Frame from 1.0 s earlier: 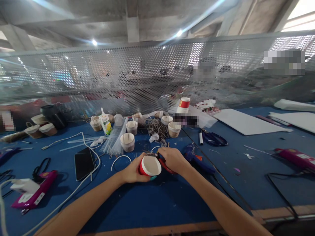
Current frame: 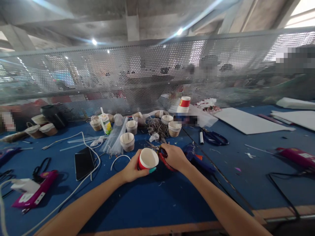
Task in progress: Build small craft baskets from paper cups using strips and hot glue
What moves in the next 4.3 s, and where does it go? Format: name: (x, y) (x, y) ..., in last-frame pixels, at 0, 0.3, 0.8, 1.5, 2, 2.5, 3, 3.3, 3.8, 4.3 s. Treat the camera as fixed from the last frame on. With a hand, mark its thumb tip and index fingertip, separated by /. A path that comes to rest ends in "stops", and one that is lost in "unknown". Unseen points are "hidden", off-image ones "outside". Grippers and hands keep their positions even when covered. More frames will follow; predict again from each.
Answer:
red and white paper cup: (148, 160) (148, 160) (148, 163) (148, 166) (148, 167) (148, 170) (149, 167) (145, 157) (146, 160) (147, 161)
red and yellow handled scissors: (161, 153) (161, 155) (161, 156) (160, 158) (160, 159) (159, 161) (161, 152) (161, 150) (160, 155) (160, 156)
left hand: (167, 171)/(165, 153) (168, 171)/(166, 153) (167, 176)/(166, 154) (167, 180)/(167, 156) (165, 182)/(168, 156) (163, 185)/(168, 160) (164, 188)/(166, 155) (165, 168)/(161, 150) (168, 174)/(165, 151) (168, 174)/(166, 152)
right hand: (177, 152)/(176, 149) (177, 153)/(176, 151) (179, 154)/(176, 152) (181, 154)/(176, 154) (178, 156)/(175, 155) (176, 157)/(174, 156) (176, 149)/(177, 150) (179, 149)/(177, 149) (177, 154)/(175, 150) (178, 154)/(175, 151)

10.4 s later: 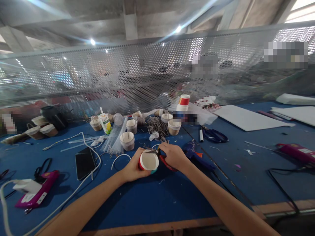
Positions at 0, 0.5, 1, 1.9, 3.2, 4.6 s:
left hand: (168, 171)/(167, 151) (167, 171)/(166, 152) (169, 171)/(165, 149) (166, 168)/(165, 151) (167, 172)/(165, 151) (168, 179)/(166, 153)

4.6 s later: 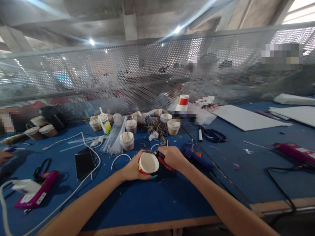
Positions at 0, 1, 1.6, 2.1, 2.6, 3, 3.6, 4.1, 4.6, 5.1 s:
left hand: (167, 178)/(166, 153) (166, 172)/(166, 155) (167, 173)/(168, 152) (166, 174)/(167, 153) stops

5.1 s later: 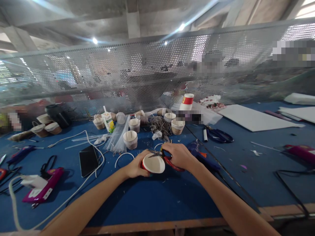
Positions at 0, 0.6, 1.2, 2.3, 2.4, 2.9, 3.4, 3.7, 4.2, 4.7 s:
red and white paper cup: (153, 164) (152, 163) (153, 159) (151, 156) (151, 156) (151, 157) (150, 155) stops
left hand: (168, 175)/(171, 158) (167, 177)/(171, 159) (168, 173)/(170, 151) (168, 169)/(168, 148) (167, 168)/(168, 148) (168, 169)/(169, 148) (169, 167)/(167, 148) (169, 168)/(167, 147) (170, 168)/(167, 149) (167, 164)/(164, 148)
right hand: (182, 153)/(179, 152) (186, 153)/(179, 152) (182, 148)/(182, 148) (184, 150)/(180, 149) (184, 150)/(180, 149) (186, 151)/(179, 150) (182, 150)/(180, 148) (183, 150)/(179, 149) (182, 150)/(180, 150) (180, 151)/(184, 148)

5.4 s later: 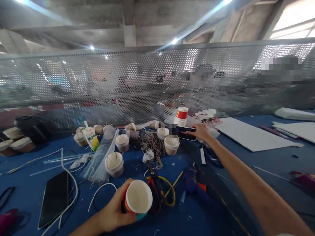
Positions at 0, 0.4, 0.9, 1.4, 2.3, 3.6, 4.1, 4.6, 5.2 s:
red and white paper cup: (138, 198) (139, 201) (140, 203) (140, 205) (140, 207) stops
left hand: (151, 218)/(152, 181) (150, 222)/(153, 183) (151, 224)/(154, 186) (152, 227)/(156, 191) (151, 227)/(155, 190) (154, 230)/(158, 193) stops

